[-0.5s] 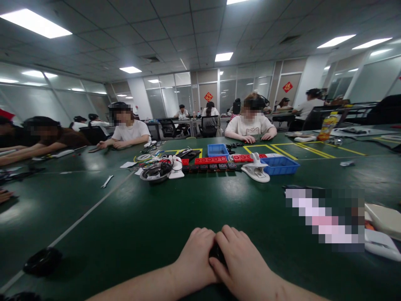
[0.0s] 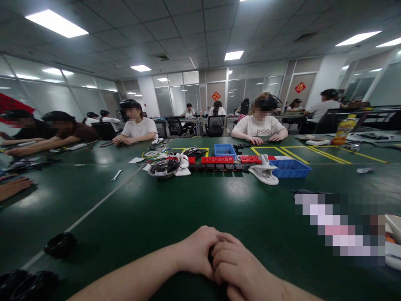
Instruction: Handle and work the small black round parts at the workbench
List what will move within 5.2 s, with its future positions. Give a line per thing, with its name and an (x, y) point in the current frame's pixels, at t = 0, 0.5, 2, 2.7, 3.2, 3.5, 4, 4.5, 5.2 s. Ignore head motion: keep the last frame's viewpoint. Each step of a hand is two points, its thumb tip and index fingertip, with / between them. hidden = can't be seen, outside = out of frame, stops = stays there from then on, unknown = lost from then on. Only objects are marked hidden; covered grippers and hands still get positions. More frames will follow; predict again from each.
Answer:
black round part: (213, 258) (225, 262) (224, 268) (222, 252) (213, 253) (224, 261) (225, 250) (223, 253) (209, 254)
left hand: (224, 284)/(229, 260) (228, 291)/(233, 243) unknown
right hand: (227, 285)/(219, 292) (223, 267)/(216, 251) (216, 280)/(215, 260) (221, 253)/(219, 246) (231, 278)/(224, 292) (228, 271)/(214, 245) (218, 255)/(217, 228) (221, 253)/(222, 247) (228, 283)/(215, 288)

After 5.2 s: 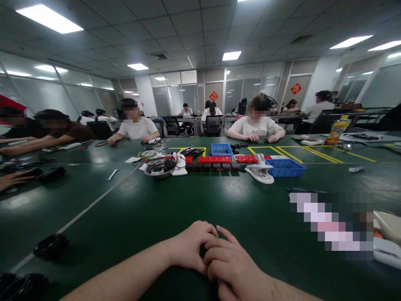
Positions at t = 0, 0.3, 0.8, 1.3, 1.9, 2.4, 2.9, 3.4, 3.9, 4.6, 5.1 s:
black round part: (204, 253) (218, 258) (218, 250) (207, 253) (219, 254) (218, 254) (208, 259) (219, 263) (218, 249) (209, 256) (219, 254)
left hand: (218, 281)/(219, 255) (224, 285)/(222, 245) (221, 270)/(217, 246) (214, 277)/(220, 253) (226, 291)/(224, 242) (224, 284)/(222, 251) (220, 285)/(220, 258) (222, 288)/(226, 245) (221, 270)/(219, 245) (217, 280)/(217, 255) (224, 284)/(225, 239)
right hand: (222, 280)/(209, 286) (210, 269)/(209, 246) (214, 251)/(218, 245) (223, 276)/(212, 282) (210, 257)/(215, 247) (213, 259)/(216, 254) (214, 280)/(208, 290) (209, 284)/(207, 254) (214, 251)/(218, 245) (222, 278)/(216, 290) (214, 257)/(213, 245)

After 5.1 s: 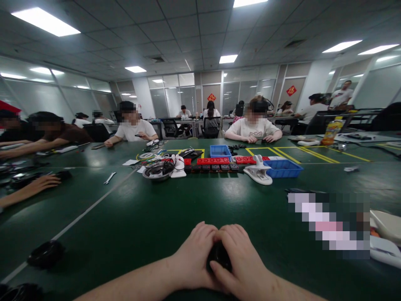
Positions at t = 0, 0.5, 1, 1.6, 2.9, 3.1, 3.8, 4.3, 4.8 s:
black round part: (219, 258) (219, 256) (216, 263) (220, 265) (219, 264) (210, 264) (219, 261) (218, 261) (208, 261)
left hand: (225, 288)/(225, 242) (225, 282)/(223, 251) (214, 285)/(222, 259) (225, 288)/(227, 238) (217, 286)/(221, 260) (220, 286)/(223, 265) (231, 299)/(222, 252) (225, 283)/(221, 256) (219, 288)/(221, 261)
right hand: (214, 261)/(213, 248) (215, 259)/(218, 253) (222, 273)/(209, 268) (215, 278)/(207, 253) (219, 268)/(212, 261) (226, 281)/(218, 290) (210, 267)/(217, 256) (213, 266)/(216, 257) (219, 285)/(212, 290)

